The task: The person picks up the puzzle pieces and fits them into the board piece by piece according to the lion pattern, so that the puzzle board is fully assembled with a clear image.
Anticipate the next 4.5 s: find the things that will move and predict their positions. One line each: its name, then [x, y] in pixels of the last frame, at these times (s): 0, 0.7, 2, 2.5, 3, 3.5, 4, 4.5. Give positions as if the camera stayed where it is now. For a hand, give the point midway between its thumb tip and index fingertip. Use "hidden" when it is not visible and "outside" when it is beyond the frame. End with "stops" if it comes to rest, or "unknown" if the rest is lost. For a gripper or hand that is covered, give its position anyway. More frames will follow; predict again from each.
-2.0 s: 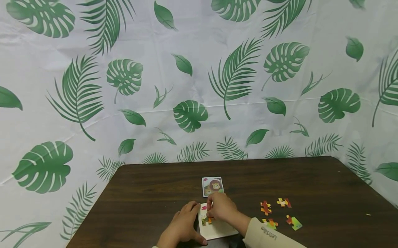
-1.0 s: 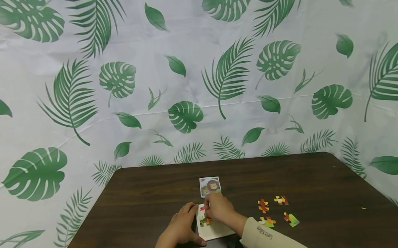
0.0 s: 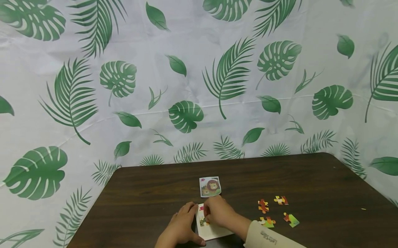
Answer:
red and orange lion mane puzzle piece: [263, 206] [263, 206] [263, 206] [263, 205] [263, 205] [262, 204] [261, 203] [256, 202]
right hand: [209, 218] [206, 214] [259, 198] [263, 202] [264, 204] [264, 204] [263, 203] [256, 199]

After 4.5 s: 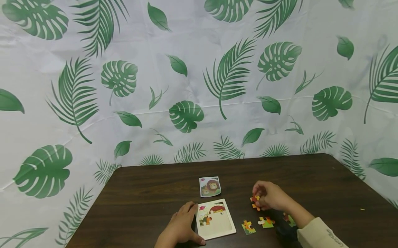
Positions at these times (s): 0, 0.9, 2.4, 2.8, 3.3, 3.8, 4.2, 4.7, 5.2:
red and orange lion mane puzzle piece: [256, 202] [235, 199] [213, 216] [213, 217] stops
right hand: [256, 199] [235, 194] [213, 212] stops

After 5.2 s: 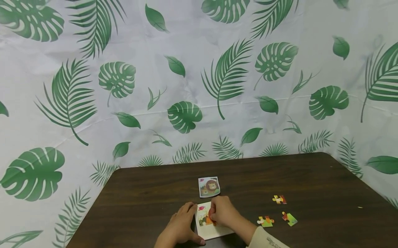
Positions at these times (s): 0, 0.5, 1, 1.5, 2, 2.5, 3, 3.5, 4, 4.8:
yellow and red lion face puzzle piece: [279, 199] [279, 199] [279, 199] [279, 199] [278, 199] [278, 199] [278, 198] [275, 196] [260, 195] [241, 203]
right hand: [214, 215] [224, 203] [254, 191] [274, 191] [277, 197] [278, 199] [279, 198] [274, 196] [260, 195] [240, 201]

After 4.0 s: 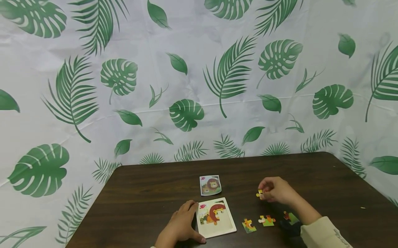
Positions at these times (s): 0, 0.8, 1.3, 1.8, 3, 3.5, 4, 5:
yellow and red lion face puzzle piece: [262, 194] [242, 201] [230, 206] [224, 210] [220, 213] stops
right hand: [261, 194] [242, 200] [230, 204] [225, 207] [222, 210] [222, 212] [223, 213] [223, 208]

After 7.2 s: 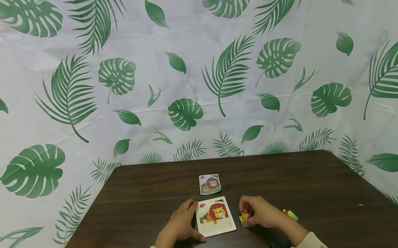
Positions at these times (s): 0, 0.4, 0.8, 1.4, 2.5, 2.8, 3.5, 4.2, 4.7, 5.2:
orange and green lion cub puzzle piece: [245, 220] [243, 218] [236, 216] [215, 219] [207, 225] stops
right hand: [244, 219] [243, 217] [236, 214] [213, 217] [207, 223] [208, 223] [206, 225] [208, 225] [207, 220] [238, 208]

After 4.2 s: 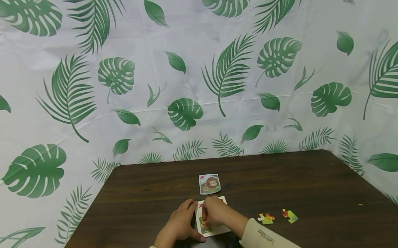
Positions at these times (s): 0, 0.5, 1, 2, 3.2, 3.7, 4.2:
green, orange and white puzzle piece: [266, 218] [266, 218] [266, 218] [264, 219] [259, 218] [243, 220] [224, 223]
right hand: [207, 225] [207, 220] [238, 208] [266, 219] [259, 216] [243, 218] [225, 220]

